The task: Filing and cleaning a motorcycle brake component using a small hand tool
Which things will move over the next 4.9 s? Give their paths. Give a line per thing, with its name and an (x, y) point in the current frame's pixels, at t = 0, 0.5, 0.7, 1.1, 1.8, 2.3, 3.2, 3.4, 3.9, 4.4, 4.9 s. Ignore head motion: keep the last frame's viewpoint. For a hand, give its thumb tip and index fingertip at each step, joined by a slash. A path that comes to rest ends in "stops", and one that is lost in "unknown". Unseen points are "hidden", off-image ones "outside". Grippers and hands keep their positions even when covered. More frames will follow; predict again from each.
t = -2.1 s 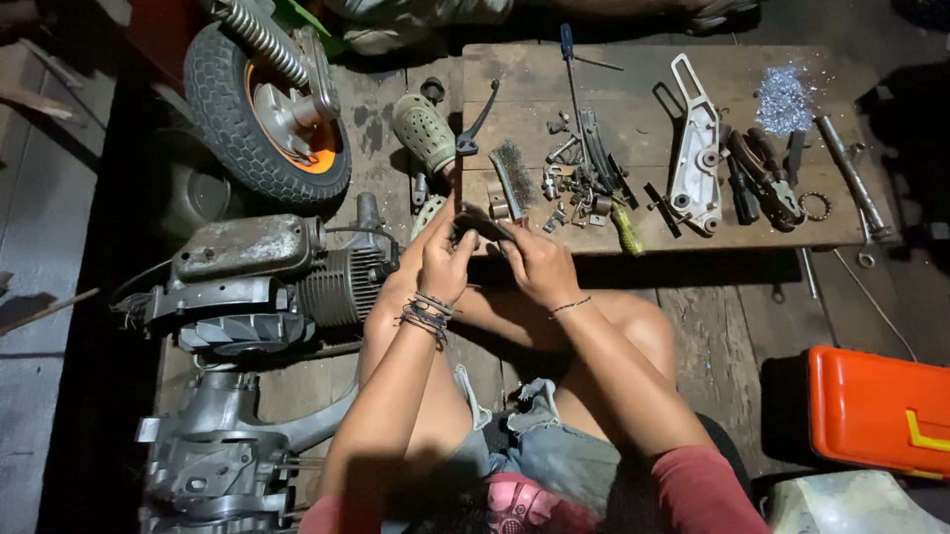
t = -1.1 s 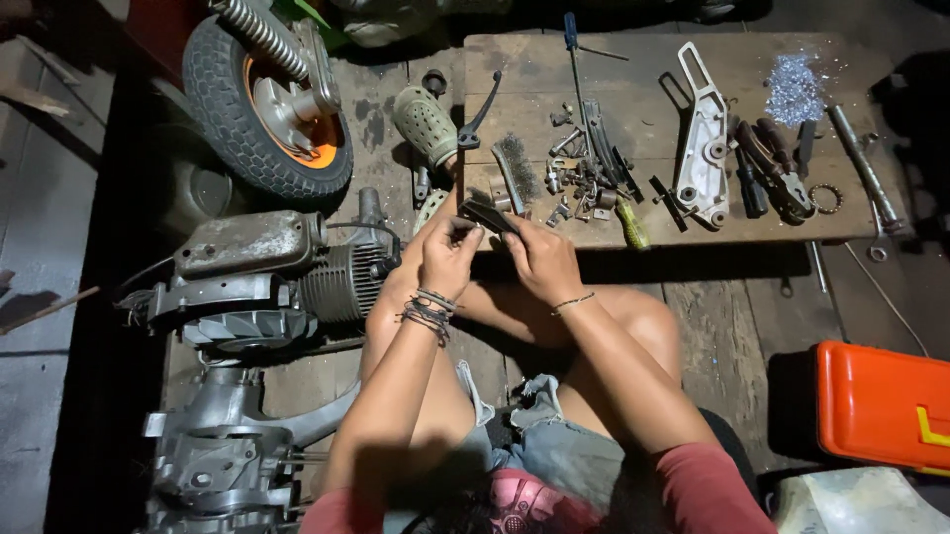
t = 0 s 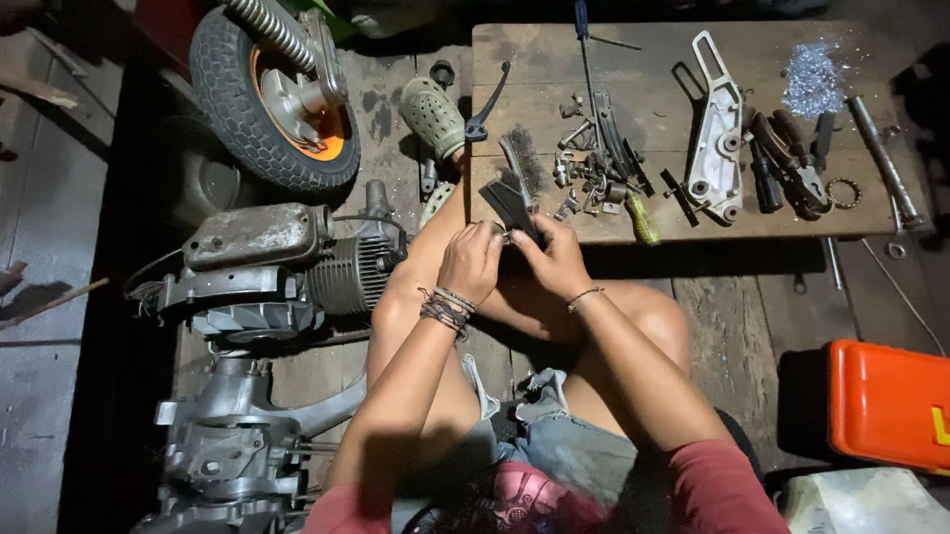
dark folded sandpaper: (509, 206) (516, 201) (512, 201) (512, 205) (490, 214) (500, 220) (510, 209) (520, 197) (497, 222) (500, 208) (516, 195)
small metal brake part: (503, 237) (509, 236) (509, 234) (509, 237) (468, 223) (458, 213) stops
left hand: (495, 237)/(496, 242) (499, 237)/(503, 241) (501, 237)/(502, 240) (502, 237)/(503, 241) (467, 217)/(478, 220) (462, 213)/(468, 211) (465, 215)/(472, 217) (467, 215)/(473, 217) (470, 216)/(475, 216) (480, 221)/(476, 218) (470, 217)/(467, 217)
right hand: (515, 234)/(518, 235) (516, 229)/(516, 230) (512, 228)/(516, 233) (516, 227)/(520, 238) (522, 232)/(511, 226) (518, 236)/(516, 228) (529, 235)/(534, 234) (530, 223)/(538, 221) (519, 244)/(519, 235) (527, 228)/(525, 216) (541, 221)/(538, 202)

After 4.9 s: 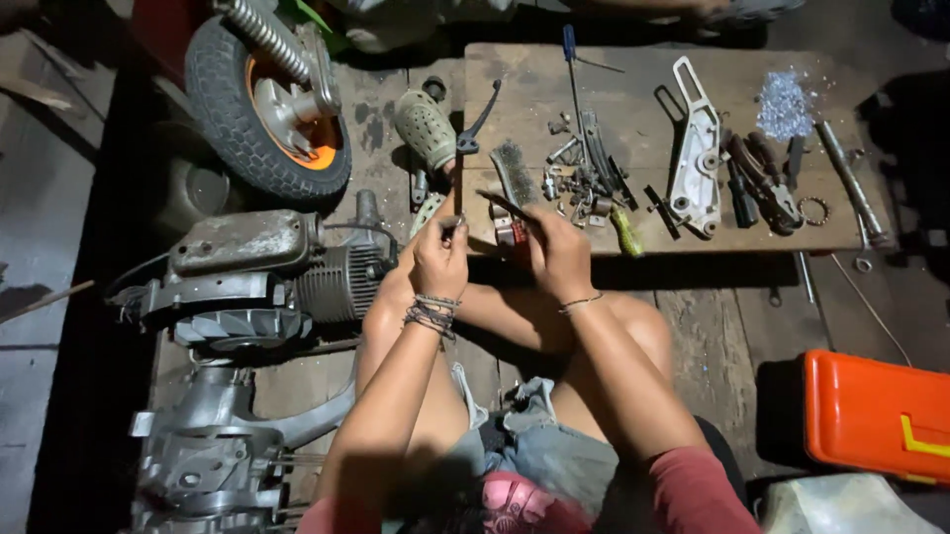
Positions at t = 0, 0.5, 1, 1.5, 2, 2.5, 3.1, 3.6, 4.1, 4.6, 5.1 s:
dark folded sandpaper: (505, 205) (479, 225) (483, 225) (487, 220) (509, 215) (481, 226) (500, 223) (522, 216) (499, 237) (499, 214) (515, 213)
left hand: (460, 225)/(456, 225) (456, 224)/(460, 224) (458, 229)/(464, 231) (436, 222)/(444, 224) (449, 221)/(452, 224) (461, 233)/(457, 230) (470, 236)/(463, 233) (471, 237)/(463, 231) (468, 239)/(468, 230) (470, 234)/(464, 232) (458, 229)/(452, 226)
right hand: (529, 231)/(525, 212) (515, 251)/(507, 228) (511, 241)/(504, 224) (517, 240)/(508, 224) (523, 238)/(529, 231) (513, 247)/(508, 229) (530, 232)/(534, 220) (551, 233)/(542, 212) (532, 251)/(519, 225) (534, 234)/(523, 212) (536, 235)/(529, 213)

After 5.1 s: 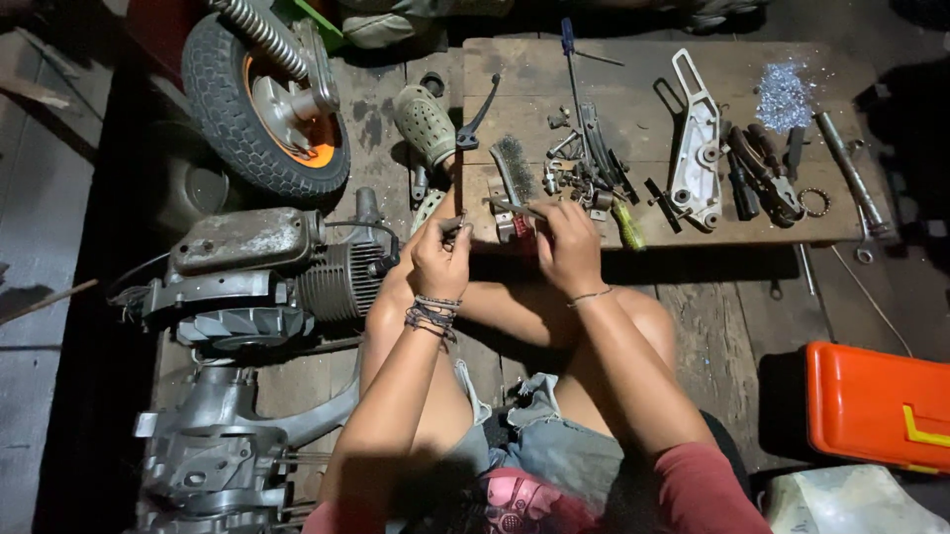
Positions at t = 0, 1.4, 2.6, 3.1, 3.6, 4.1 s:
dark folded sandpaper: (518, 209) (530, 231) (527, 235) (526, 234) (523, 235) (501, 235)
small metal brake part: (451, 225) (480, 238) (501, 250) (503, 253) (499, 249) (483, 252)
left hand: (462, 225)/(456, 222) (477, 237)/(480, 232) (498, 253)/(498, 254) (495, 255)/(499, 255) (493, 251)/(494, 256) (472, 244)/(484, 239)
right hand: (540, 231)/(532, 209) (526, 241)/(535, 226) (521, 244)/(518, 238) (523, 243)/(521, 239) (523, 247)/(517, 240) (513, 242)/(517, 235)

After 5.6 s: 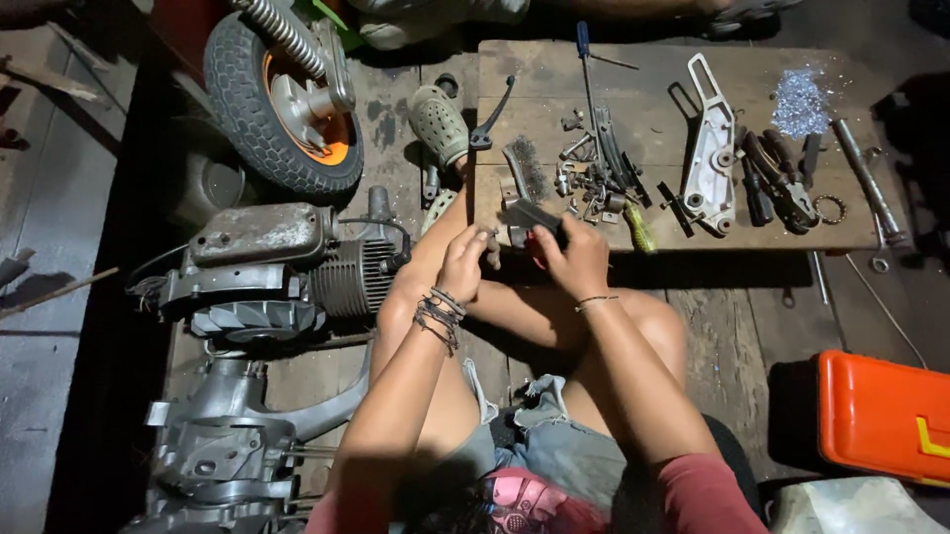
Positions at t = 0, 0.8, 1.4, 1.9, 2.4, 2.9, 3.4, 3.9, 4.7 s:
dark folded sandpaper: (530, 218) (520, 228) (538, 206) (509, 237) (537, 204) (553, 201) (516, 231) (537, 206) (530, 222)
right hand: (536, 233)/(554, 231) (531, 238)/(549, 238) (545, 222)/(552, 218) (524, 250)/(527, 237) (544, 220)/(553, 222) (558, 217)/(565, 212) (527, 242)/(536, 232) (543, 224)/(564, 182) (541, 232)/(547, 202)

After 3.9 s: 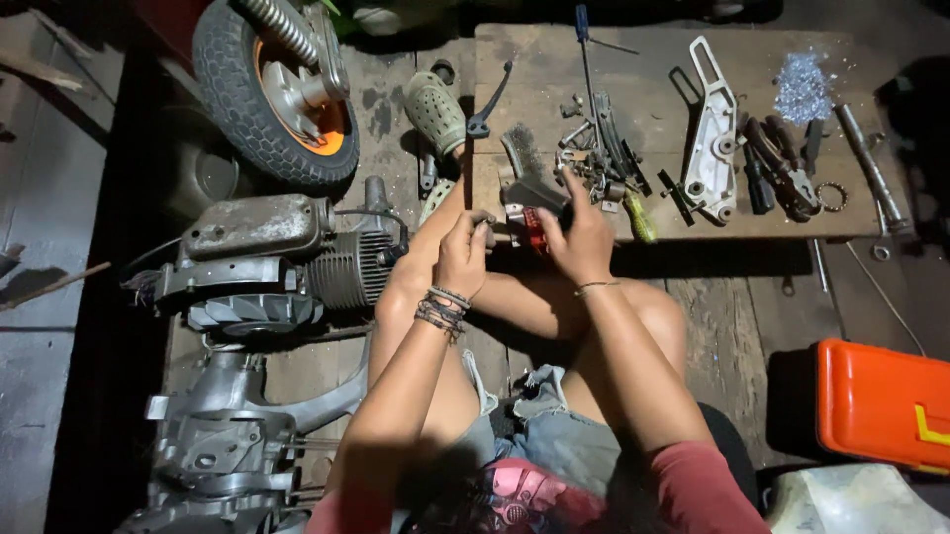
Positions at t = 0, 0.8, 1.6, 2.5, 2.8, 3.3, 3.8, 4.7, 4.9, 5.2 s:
dark folded sandpaper: (536, 196) (529, 212) (520, 216) (519, 216) (528, 212) (525, 207) (523, 213) (520, 210) (522, 212) (531, 200)
right hand: (542, 214)/(563, 171) (540, 223)/(546, 192) (532, 228)/(539, 200) (531, 228)/(535, 199) (538, 225)/(545, 197) (538, 221)/(541, 195) (534, 225)/(545, 202) (529, 223)/(537, 198) (534, 224)/(542, 199) (541, 216)/(552, 190)

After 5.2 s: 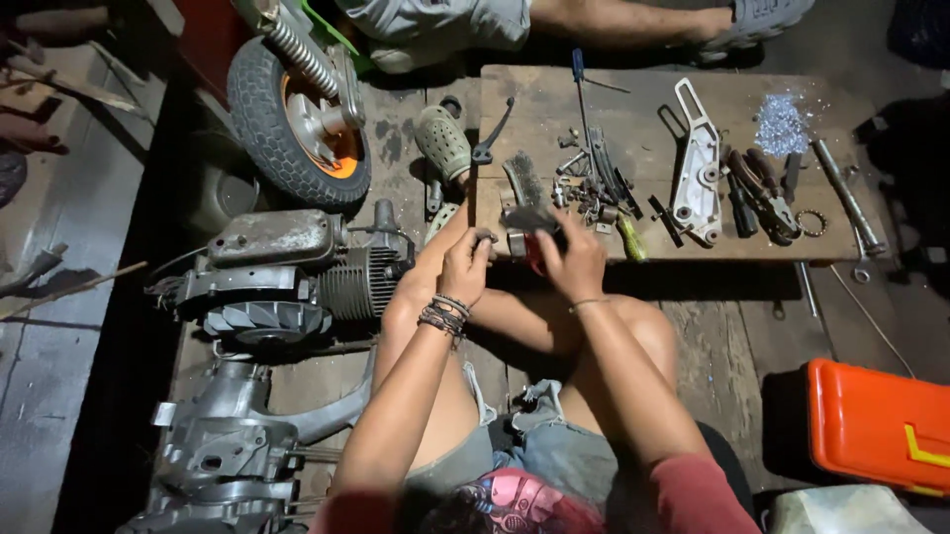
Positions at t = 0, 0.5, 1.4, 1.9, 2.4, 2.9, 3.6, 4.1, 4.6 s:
dark folded sandpaper: (530, 220) (526, 223) (521, 236) (531, 221) (519, 233) (495, 239) (500, 232) (496, 234) (503, 230)
small metal brake part: (487, 240) (492, 244) (492, 248) (491, 241) (483, 242) (473, 241) stops
left hand: (483, 240)/(494, 238) (489, 242)/(498, 243) (493, 245)/(496, 240) (498, 244)/(499, 241) (493, 244)/(492, 236) (484, 236)/(487, 231) (478, 235)/(477, 220) stops
right hand: (539, 234)/(549, 211) (533, 237)/(542, 216) (528, 250)/(538, 228) (537, 236)/(549, 217) (531, 243)/(535, 224) (523, 264)/(511, 241) (533, 254)/(525, 237) (530, 256)/(522, 236) (537, 246)/(530, 230)

